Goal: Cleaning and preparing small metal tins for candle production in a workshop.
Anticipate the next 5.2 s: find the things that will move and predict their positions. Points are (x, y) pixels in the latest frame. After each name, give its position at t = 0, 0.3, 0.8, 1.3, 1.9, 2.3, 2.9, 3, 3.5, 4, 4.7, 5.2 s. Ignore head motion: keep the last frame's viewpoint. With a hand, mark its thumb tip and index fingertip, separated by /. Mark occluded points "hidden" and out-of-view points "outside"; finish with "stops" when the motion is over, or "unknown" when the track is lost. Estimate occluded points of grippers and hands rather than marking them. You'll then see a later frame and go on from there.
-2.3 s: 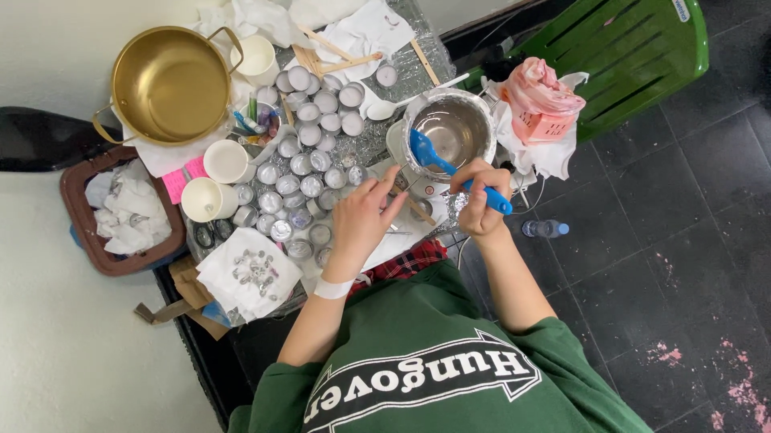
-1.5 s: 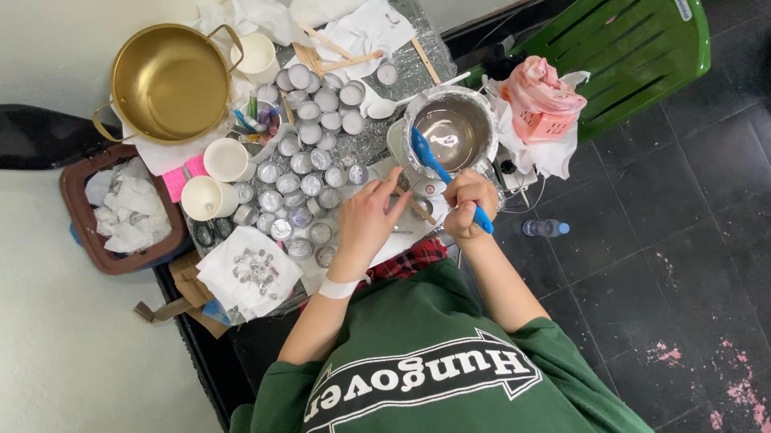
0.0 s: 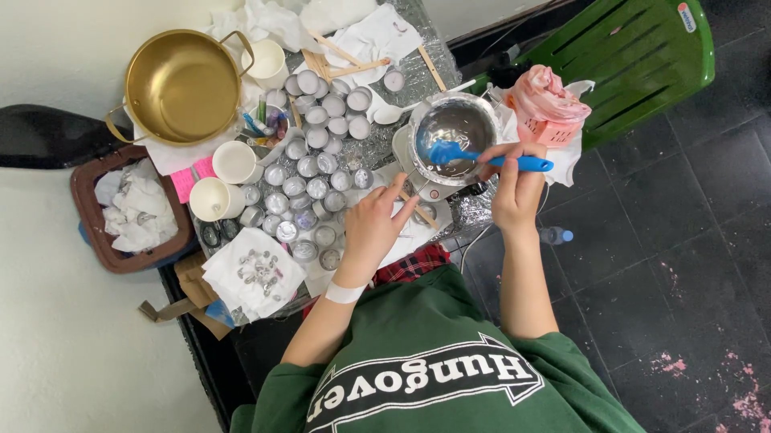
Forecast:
blue silicone spatula: (488, 158) (506, 152) (499, 150) (524, 169) (535, 174) (527, 175) (538, 179) (537, 175) (538, 183) (545, 185) (545, 188) (548, 195)
left hand: (416, 200)/(403, 174) (416, 200)/(404, 175) (416, 202)/(402, 175) (416, 201)/(402, 176) (423, 203)/(406, 177) (440, 217)/(428, 186) (447, 226)/(436, 193) (445, 226)/(432, 190) (448, 230)/(436, 192) (448, 231)/(439, 195) (449, 237)/(443, 203) (449, 238)/(444, 205)
right hand: (513, 156)/(512, 154) (530, 149)/(526, 148) (520, 149)/(520, 149) (548, 167)/(557, 166) (566, 188)/(575, 179) (577, 203)/(572, 189) (591, 191)/(580, 185) (594, 194)/(583, 186) (587, 203)/(582, 194) (602, 205)/(590, 199) (605, 214)/(591, 202) (602, 222)/(589, 207)

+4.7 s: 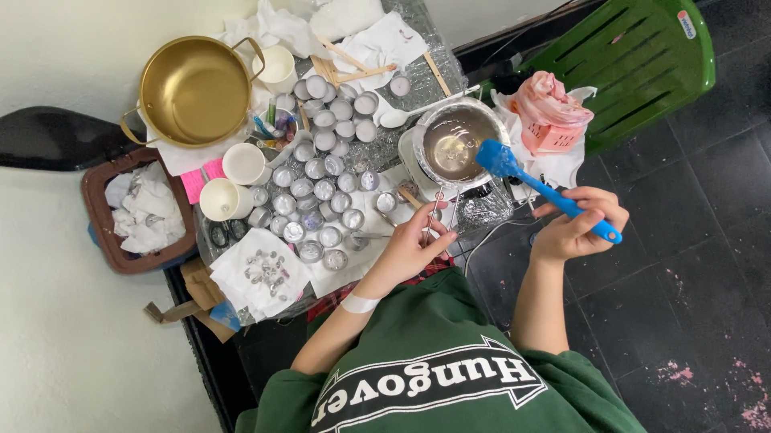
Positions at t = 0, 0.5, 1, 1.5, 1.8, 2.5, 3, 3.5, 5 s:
blue silicone spatula: (547, 192) (550, 199) (547, 197) (548, 183) (548, 174) (535, 162) (500, 191) (478, 192) (437, 37)
left hand: (452, 239)/(447, 206) (452, 241)/(447, 209) (453, 242)/(447, 210) (450, 240)/(445, 208) (448, 241)/(443, 209) (432, 244)/(426, 215) (401, 250)/(391, 221) (387, 249)/(378, 224) (377, 235)/(368, 221)
right hand: (606, 218)/(592, 207) (603, 225)/(590, 211) (606, 221)/(592, 212) (637, 193)/(599, 197) (630, 181)/(593, 191) (622, 191)/(590, 192) (588, 201)/(551, 193) (554, 197)/(536, 188) (473, 50)/(472, 48)

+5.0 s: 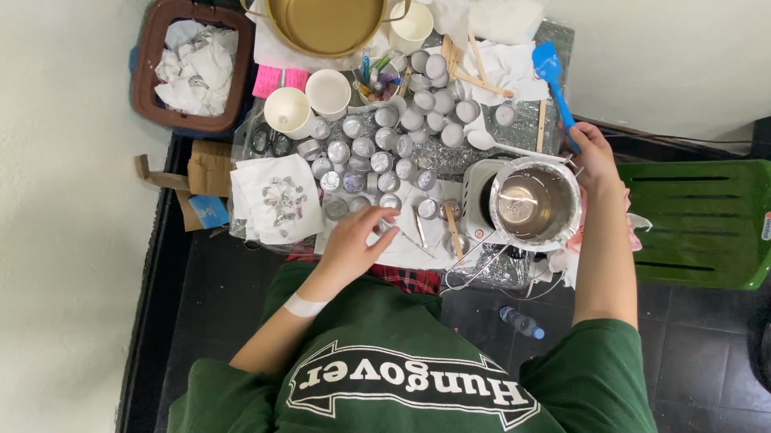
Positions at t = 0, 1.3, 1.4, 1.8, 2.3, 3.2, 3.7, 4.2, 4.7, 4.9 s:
small round metal tin: hidden hidden (376, 212) (376, 216) (392, 217) hidden hidden (373, 222) stops
left hand: (396, 233)/(396, 215) (373, 226)/(375, 207) (369, 223)/(368, 211) (370, 220)/(370, 206) (356, 205)/(365, 198) (374, 187)/(381, 173) (389, 193)/(402, 178) (394, 196)/(402, 182) (433, 254)/(451, 245) (437, 256)/(454, 248)
right hand: (573, 127)/(574, 124) (407, 234)/(409, 226) (410, 236)/(412, 230) (412, 238)/(418, 228) (392, 232)/(394, 225) (379, 190)/(405, 178) (369, 256)/(378, 228) (575, 322)/(571, 317) (564, 272)/(570, 264) (583, 271)/(588, 264)

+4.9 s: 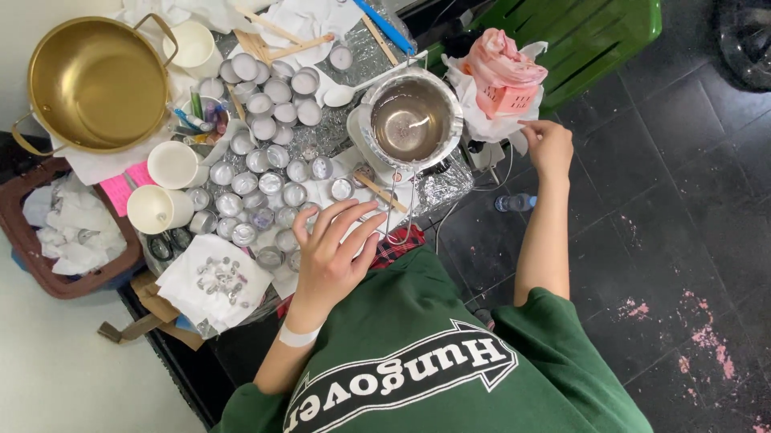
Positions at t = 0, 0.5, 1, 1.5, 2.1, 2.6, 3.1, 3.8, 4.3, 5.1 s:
white wiping tissue: (506, 125) (503, 126) (504, 109) (514, 100) (523, 93) (572, 68) (506, 123) (429, 260) (290, 300) (340, 274)
pink container with plastic bag: (504, 75) (517, 79) (533, 94) (534, 106) stops
left hand: (376, 233)/(381, 217) (368, 233)/(372, 216) (363, 238)/(366, 220) (388, 218)/(394, 199) (491, 164)/(494, 142) (525, 163)/(521, 117) (500, 137)/(507, 112) (427, 262)/(433, 221) (280, 307)/(281, 280) (314, 240)/(306, 235)
right hand: (522, 129)/(523, 120) (539, 141)/(535, 134) (540, 92)/(590, 82) (538, 84)/(541, 88) (558, 80)/(559, 82) (594, 109)/(590, 106) (495, 186)/(509, 153) (453, 235)/(463, 219) (320, 294)/(291, 285) (362, 266)/(342, 248)

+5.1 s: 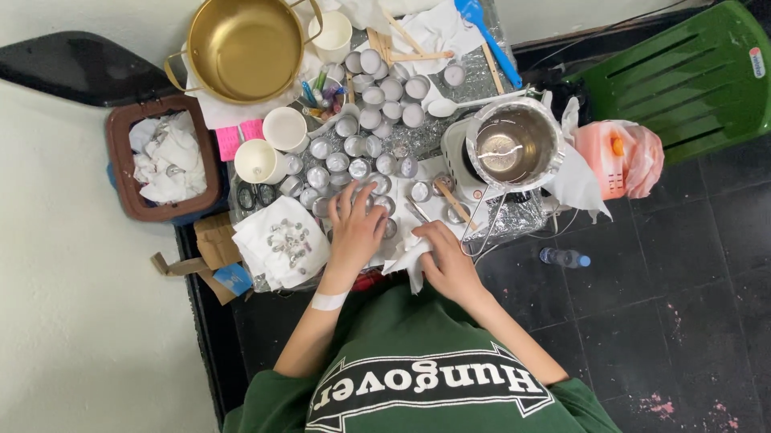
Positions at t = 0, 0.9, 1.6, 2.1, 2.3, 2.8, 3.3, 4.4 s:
small round metal tin: hidden (375, 223) (352, 214) (358, 232) (355, 239) (361, 237) (354, 234) (354, 234)
left hand: (385, 221)/(381, 214) (383, 239)/(378, 232) (381, 220)/(346, 188) (383, 243)/(379, 212) (383, 246)/(379, 215) (390, 252)/(380, 225) (391, 238)/(380, 212) (380, 232)/(383, 224)
right hand: (428, 254)/(415, 233) (405, 253)/(408, 233) (424, 267)/(405, 228) (392, 234)/(396, 222) (389, 241)/(395, 227) (406, 241)/(414, 230) (417, 242)/(428, 225) (411, 238)/(419, 222)

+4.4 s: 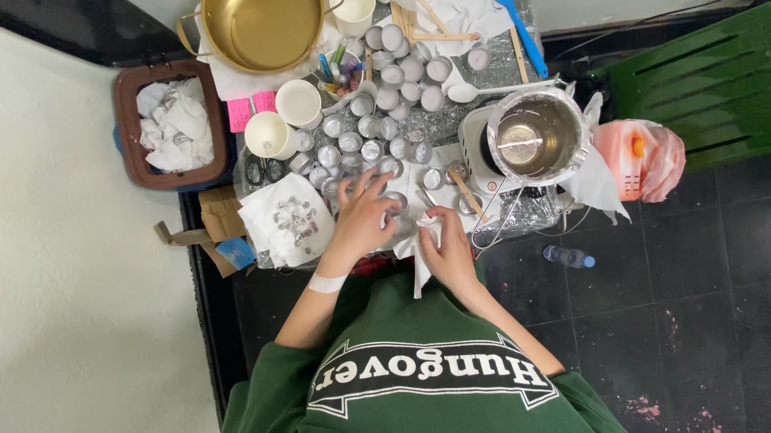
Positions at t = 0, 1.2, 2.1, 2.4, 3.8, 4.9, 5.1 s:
white wiping tissue: (423, 249) (414, 240) (422, 229) (409, 238) (428, 232) (416, 242) (421, 246)
small round metal tin: (396, 201) (405, 202) (412, 202) (405, 208) (397, 223) hidden hidden
left hand: (391, 220)/(394, 212) (407, 219)/(397, 186) (405, 221)/(420, 194) (398, 228)/(406, 195) (377, 247)/(367, 216) (393, 220)/(384, 216) (402, 231)/(396, 205)
right hand: (422, 229)/(432, 213) (423, 216)/(432, 182) (422, 216)/(438, 195) (407, 228)/(424, 206) (433, 231)/(449, 202) (419, 234)/(424, 207) (419, 225)/(425, 196)

